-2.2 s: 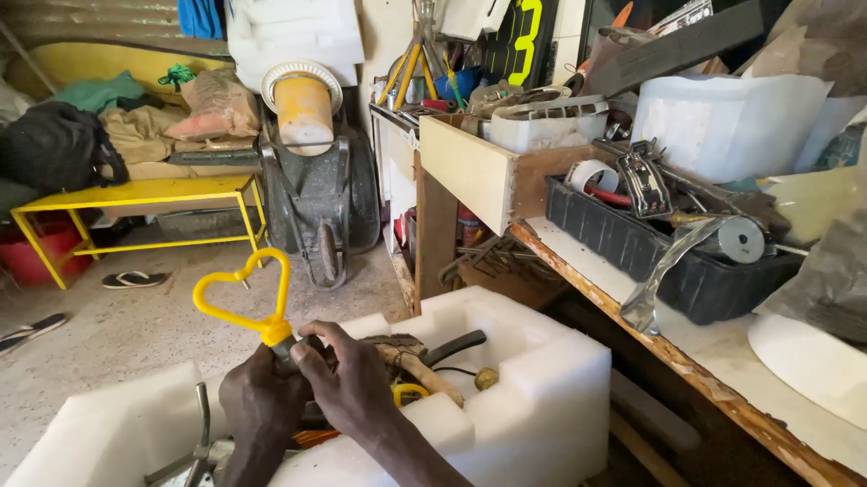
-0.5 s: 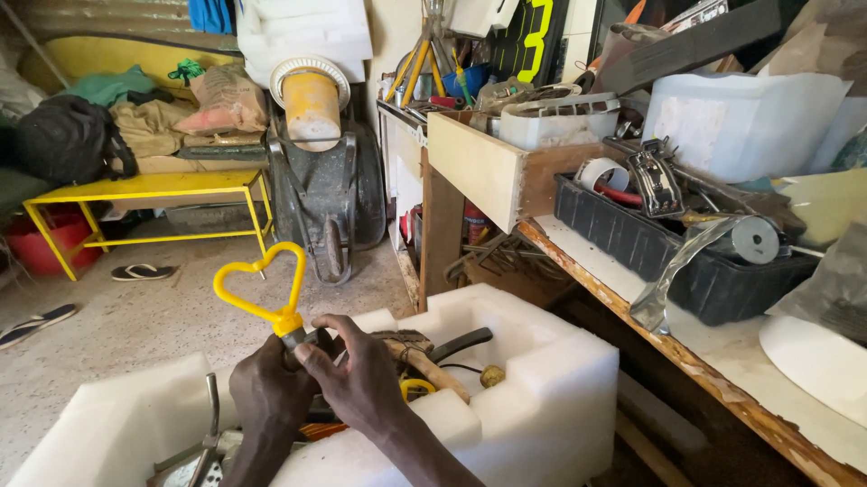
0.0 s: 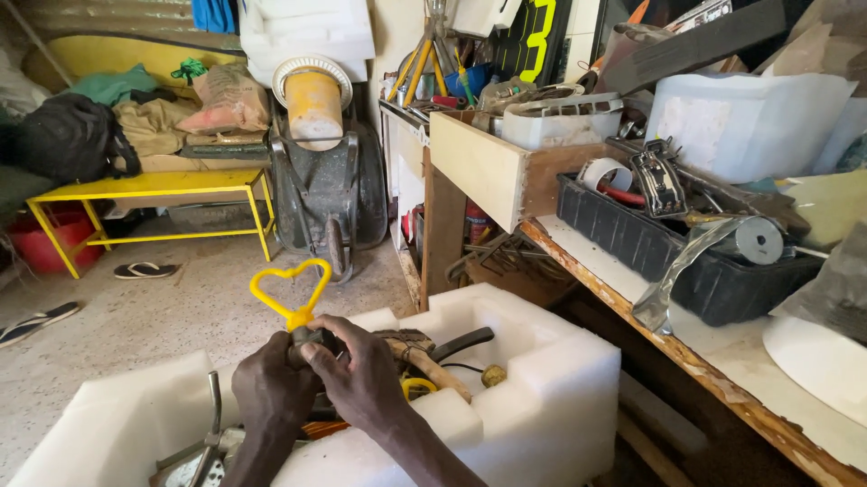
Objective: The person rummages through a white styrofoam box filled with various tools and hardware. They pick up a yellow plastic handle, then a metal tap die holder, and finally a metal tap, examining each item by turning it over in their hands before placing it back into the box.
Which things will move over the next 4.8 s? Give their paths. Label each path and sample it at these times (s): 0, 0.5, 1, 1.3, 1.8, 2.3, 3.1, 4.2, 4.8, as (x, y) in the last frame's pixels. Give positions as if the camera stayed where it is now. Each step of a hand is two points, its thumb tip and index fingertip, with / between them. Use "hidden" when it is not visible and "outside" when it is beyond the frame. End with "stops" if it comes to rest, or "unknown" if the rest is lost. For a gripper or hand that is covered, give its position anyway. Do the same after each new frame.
yellow heart-shaped plastic handle with grey fitting: (297, 314) (297, 315) (303, 318) (304, 320) (299, 319) (298, 319) (298, 319) (349, 311) (350, 315)
left hand: (312, 356)/(301, 356) (307, 352)/(302, 360) (306, 351)/(302, 361) (314, 357)/(305, 365) (312, 357)/(303, 360) (307, 353)/(301, 356) (311, 352)/(302, 355) (337, 374)/(344, 347) (331, 358)/(339, 343)
right hand: (305, 346)/(309, 327) (305, 350)/(312, 322) (315, 338)/(324, 335) (312, 348)/(319, 328) (311, 348)/(317, 325) (312, 340)/(322, 327) (311, 346)/(324, 324) (378, 337)/(367, 309) (377, 336)/(366, 319)

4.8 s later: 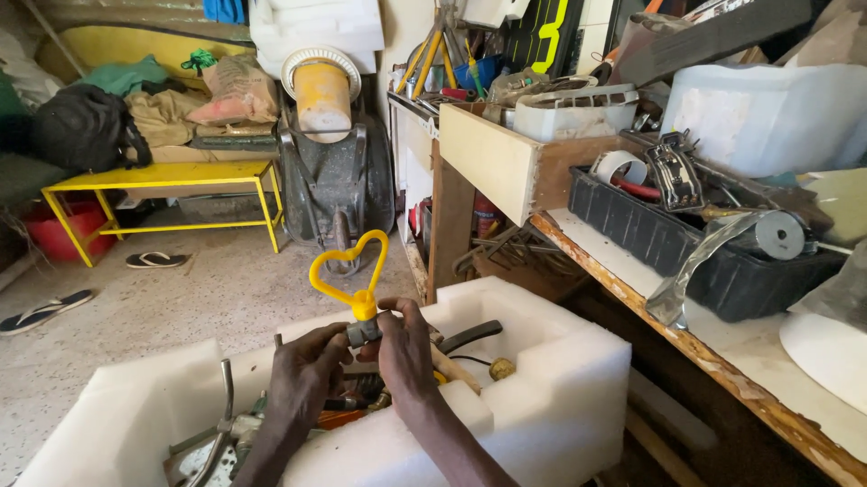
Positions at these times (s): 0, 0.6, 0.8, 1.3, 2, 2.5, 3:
yellow heart-shaped plastic handle with grey fitting: (360, 300) (353, 302) (354, 301) (344, 316) (347, 318) (347, 318) (332, 343)
three-armed metal sprinkler with spike and green connectors: (240, 427) (240, 427) (240, 427) (240, 427) (247, 425) (275, 414) (240, 467)
left hand: (341, 342)/(348, 328) (325, 335)/(332, 333) (325, 341)/(328, 330) (288, 350)/(284, 360) (248, 451)/(243, 441) (234, 426)/(250, 420) (184, 357)/(192, 336)
right hand: (387, 321)/(376, 304) (374, 310)/(362, 329) (371, 325)/(359, 318) (366, 339)/(353, 335) (371, 336)/(359, 332) (371, 336)/(361, 331) (364, 351)/(365, 340)

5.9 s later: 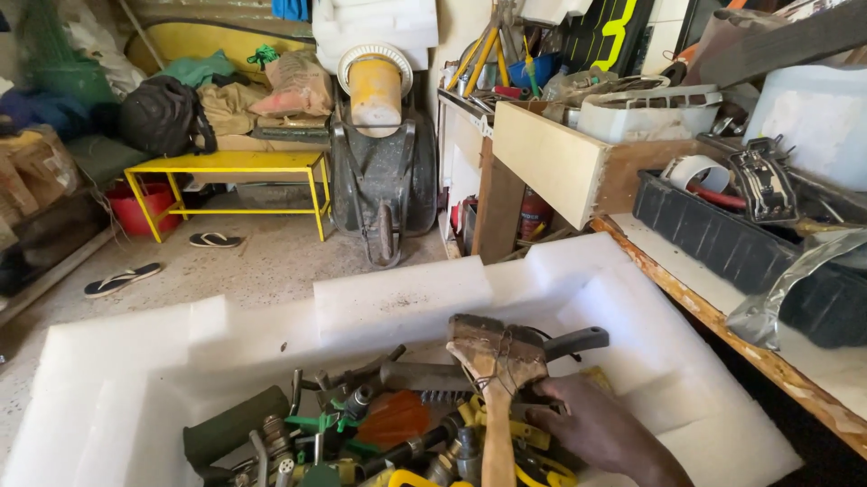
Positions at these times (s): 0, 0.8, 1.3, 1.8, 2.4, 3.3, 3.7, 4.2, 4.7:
three-armed metal sprinkler with spike and green connectors: (278, 463) (278, 463) (278, 463) (289, 349) (458, 209) (452, 166) (421, 172) (397, 206) (316, 256)
grey metal plate with holes: hidden hidden hidden (355, 416) (350, 385) (355, 367) (366, 375) (338, 371) (322, 369)
right hand: (530, 419)/(527, 416) (492, 401)/(513, 394) outside/(271, 388) (291, 300)/(303, 307) (525, 186)/(521, 190) (526, 137)/(530, 139) (487, 145)/(494, 145) (463, 197)/(469, 179) (349, 277)/(345, 239)

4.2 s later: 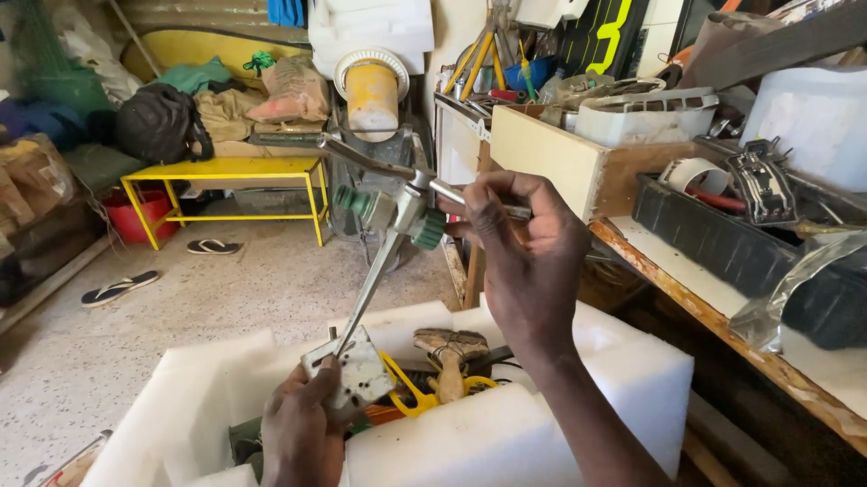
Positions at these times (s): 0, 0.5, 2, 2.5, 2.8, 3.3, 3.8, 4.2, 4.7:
three-armed metal sprinkler with spike and green connectors: (408, 211) (333, 258) hidden hidden hidden (465, 323) (451, 279) (456, 260) (419, 247)
grey metal plate with holes: (348, 371) (332, 370) (390, 362) (382, 366) (388, 368) (403, 379) (388, 377) (387, 381) (399, 387)
left hand: (326, 363)/(341, 356) (303, 370)/(309, 364) (368, 353)/(380, 341) (361, 357)/(374, 348) (367, 362)/(383, 350) (361, 372)/(388, 342) (363, 364)/(379, 345) (352, 371)/(372, 339) (393, 369)/(392, 347)
right hand: (472, 202)/(476, 185) (365, 278)/(360, 242) unknown

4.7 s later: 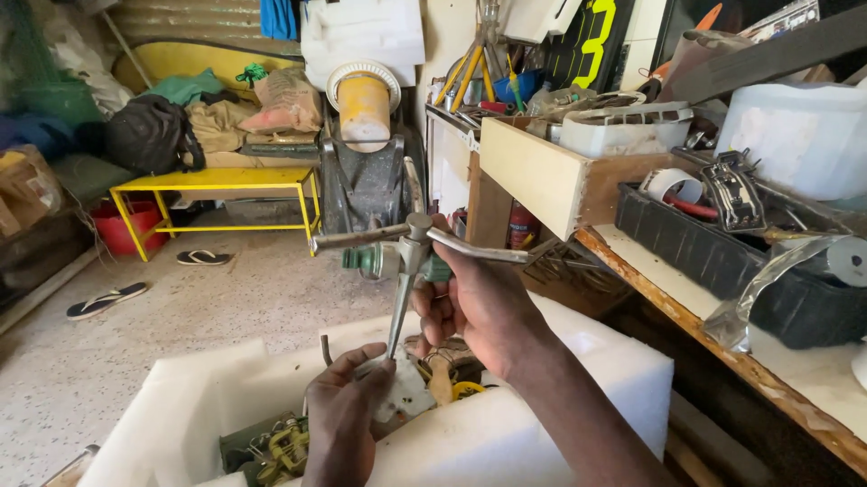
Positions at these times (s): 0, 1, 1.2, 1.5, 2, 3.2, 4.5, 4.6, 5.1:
three-armed metal sprinkler with spike and green connectors: (413, 253) (400, 242) (372, 255) (346, 260) (343, 257) (327, 273) (479, 249) (476, 253) (523, 263)
grey metal plate with holes: (394, 390) (404, 399) (407, 404) (409, 416) (412, 425) hidden (392, 408) (396, 403) (402, 394)
left hand: (388, 372)/(387, 351) (402, 375)/(406, 373) (404, 378)/(408, 380) (404, 388)/(406, 371) (409, 390)/(410, 377) (392, 360)/(391, 364) (378, 357)/(395, 351) (379, 364)/(391, 360) (373, 355)/(393, 356)
right hand: (441, 228)/(416, 251) (442, 181)/(428, 205) (368, 244)/(384, 222) (369, 244)/(374, 254) (351, 286)/(342, 251) (372, 333)/(357, 328) (415, 302)/(400, 294) (421, 304)/(399, 300) (441, 306)/(425, 299)

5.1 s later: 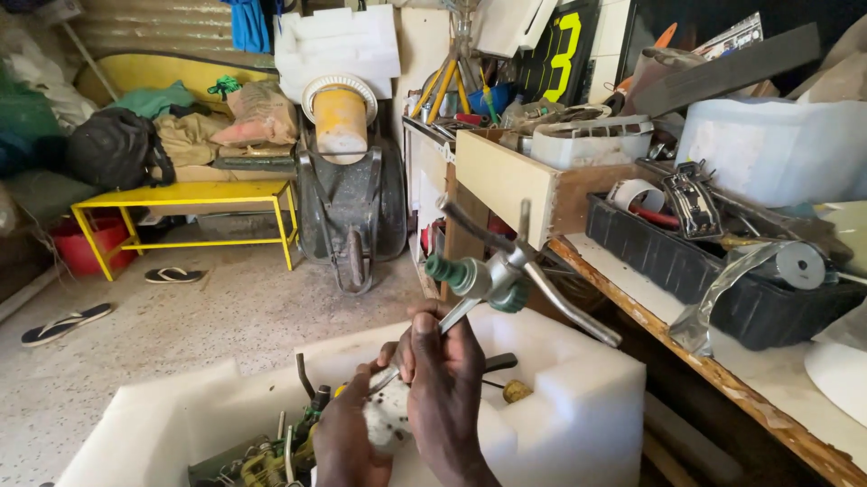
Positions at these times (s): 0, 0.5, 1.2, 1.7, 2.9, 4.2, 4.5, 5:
three-armed metal sprinkler with spike and green connectors: (500, 277) (445, 238) (430, 248) (428, 264) (417, 274) (417, 289) (402, 286) (412, 308)
grey metal plate with holes: (385, 410) (386, 412) (398, 426) (408, 452) (411, 468) (411, 468) (411, 468) hidden
left hand: (355, 371)/(376, 371) (342, 367)/(375, 358) (370, 376)/(391, 376) (387, 410)/(394, 410) (353, 478)/(385, 420) (424, 379)/(435, 369) (414, 366)/(441, 363) (427, 398)/(435, 382)
right hand: (420, 322)/(405, 315) (392, 307)/(373, 304) (389, 316)/(372, 314) (393, 336)/(378, 334) (397, 346)/(381, 344) (406, 374)/(375, 374) (415, 412)/(403, 417) (416, 402)/(399, 403)

